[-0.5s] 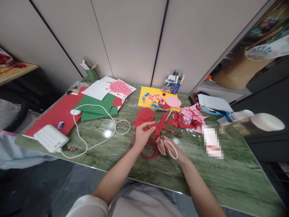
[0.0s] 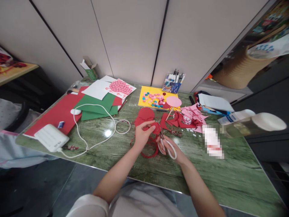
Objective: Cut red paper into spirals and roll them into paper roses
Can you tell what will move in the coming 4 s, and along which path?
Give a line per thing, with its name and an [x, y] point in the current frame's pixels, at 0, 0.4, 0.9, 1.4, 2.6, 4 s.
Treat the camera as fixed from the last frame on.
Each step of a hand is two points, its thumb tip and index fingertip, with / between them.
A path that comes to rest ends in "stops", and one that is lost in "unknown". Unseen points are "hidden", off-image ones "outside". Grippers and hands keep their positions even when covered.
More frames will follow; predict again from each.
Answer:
white-handled scissors: [164, 140] [163, 140] [164, 140] [166, 143] [171, 150] [169, 144]
red paper spiral: [152, 137] [151, 137] [151, 137] [149, 138] [144, 143] [148, 137]
thin red paper trimming: hidden hidden hidden [156, 150] [160, 156] [158, 148]
left hand: [155, 126]/[154, 121] [154, 126]/[153, 122] [154, 126]/[154, 122] [153, 127]/[154, 122] [153, 135]/[156, 133] [154, 129]/[153, 132]
right hand: [162, 140]/[158, 142] [162, 140]/[158, 142] [163, 141]/[159, 143] [165, 144]/[162, 147] [168, 152]/[168, 156] [166, 146]/[164, 148]

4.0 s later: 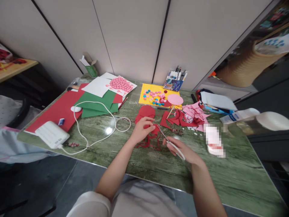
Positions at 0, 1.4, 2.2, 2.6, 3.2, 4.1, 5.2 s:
white-handled scissors: [169, 143] [165, 140] [165, 140] [165, 140] [164, 140] [164, 140] [171, 147]
thin red paper trimming: [158, 146] hidden hidden hidden hidden [156, 147] [154, 154]
left hand: [155, 127]/[154, 130] [155, 126]/[155, 129] [155, 126]/[154, 130] [155, 126]/[153, 130] [154, 125]/[154, 129] [152, 123]/[152, 127] [153, 132]/[152, 136]
right hand: [167, 144]/[164, 146] [166, 140]/[158, 141] [164, 139]/[157, 139] [164, 139]/[157, 140] [163, 139]/[157, 140] [162, 141]/[157, 142] [169, 150]/[165, 152]

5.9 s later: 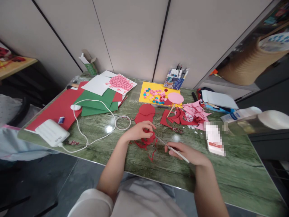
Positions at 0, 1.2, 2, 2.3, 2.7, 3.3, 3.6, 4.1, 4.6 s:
white-handled scissors: [171, 148] [170, 144] [170, 145] [170, 144] [169, 144] [165, 139] stops
red paper spiral: [146, 140] [149, 136] [148, 137] [148, 136] [149, 136] [152, 132] stops
left hand: [152, 134]/[150, 137] [155, 129]/[154, 132] [155, 131]/[154, 132] [154, 128]/[154, 131] [154, 128]/[154, 131] [155, 125]/[155, 128] [154, 123]/[154, 127] unknown
right hand: [168, 152]/[167, 154] [167, 147]/[166, 149] [167, 148]/[166, 150] [167, 146]/[165, 148] [167, 147]/[165, 149] [165, 140]/[157, 141] [164, 140]/[158, 142] [164, 138]/[158, 140] [163, 138]/[158, 139]

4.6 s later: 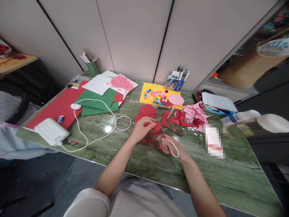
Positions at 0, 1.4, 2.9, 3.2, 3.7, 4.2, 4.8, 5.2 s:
white-handled scissors: [164, 139] [165, 141] [181, 148] [192, 154] [197, 156] stops
red paper spiral: [152, 131] [148, 132] [146, 132] [148, 131] [151, 135] [158, 139] [158, 141] [159, 142]
thin red paper trimming: hidden [154, 147] [155, 143] [158, 143] [160, 135] [171, 158] [172, 148] [171, 151]
left hand: [155, 124]/[155, 127] [152, 123]/[152, 126] [151, 121]/[152, 122] [149, 117]/[151, 118] [154, 122]/[157, 125] [156, 123]/[157, 126] [157, 123]/[157, 125] [160, 127]/[160, 129]
right hand: [163, 139]/[158, 140] [163, 143]/[161, 146] [177, 148]/[176, 143] [192, 160]/[198, 154] [163, 138]/[162, 134] [178, 149]/[174, 145] [175, 146]/[175, 145] [163, 146]/[159, 146]

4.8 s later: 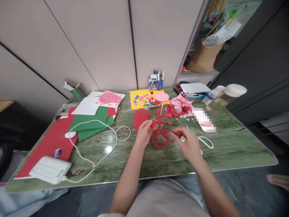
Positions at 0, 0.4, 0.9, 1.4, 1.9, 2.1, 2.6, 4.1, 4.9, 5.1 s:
red paper spiral: [159, 136] [160, 136] [159, 134] [160, 137] [160, 136] [158, 136] [162, 140] [162, 145] [161, 149] [162, 149]
thin red paper trimming: [172, 136] [172, 140] [172, 144] [166, 147] [169, 144] [170, 141] [186, 99] hidden hidden hidden
left hand: [152, 121]/[153, 123] [156, 122]/[157, 125] [152, 120]/[153, 122] [151, 120]/[153, 120] [149, 119]/[153, 120] [146, 119]/[150, 119] [158, 124]/[159, 127] [160, 157]/[161, 144] [159, 159]/[161, 147] [160, 159]/[161, 147]
right hand: [173, 134]/[173, 133] [164, 138]/[162, 140] [182, 136]/[178, 131] [168, 143]/[163, 142] [172, 144]/[171, 149] [176, 142]/[173, 145] [193, 93]/[192, 93] [174, 149]/[171, 146] [182, 147]/[179, 147] [179, 148]/[176, 149]

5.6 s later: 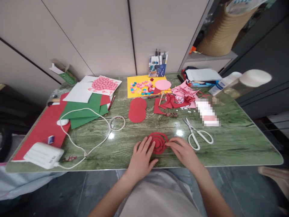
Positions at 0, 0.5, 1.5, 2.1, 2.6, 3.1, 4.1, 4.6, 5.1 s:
thin white tape roll: [117, 123] [117, 123] [117, 123] [117, 123] [117, 123] [117, 123] [148, 140] [149, 146] [148, 146]
left hand: [156, 160]/[156, 142] [160, 162]/[159, 144] [158, 164]/[158, 145] [159, 165]/[159, 146] [159, 165]/[159, 147] [133, 139]/[135, 131] [151, 152]/[153, 150] [155, 158]/[157, 157] [155, 155]/[157, 153]
right hand: [172, 146]/[165, 145] [171, 144]/[164, 137] [168, 153]/[163, 140] [172, 147]/[168, 136] [166, 152]/[159, 145] [169, 150]/[162, 142] [159, 155]/[154, 146] [160, 153]/[157, 148] [161, 151]/[159, 147]

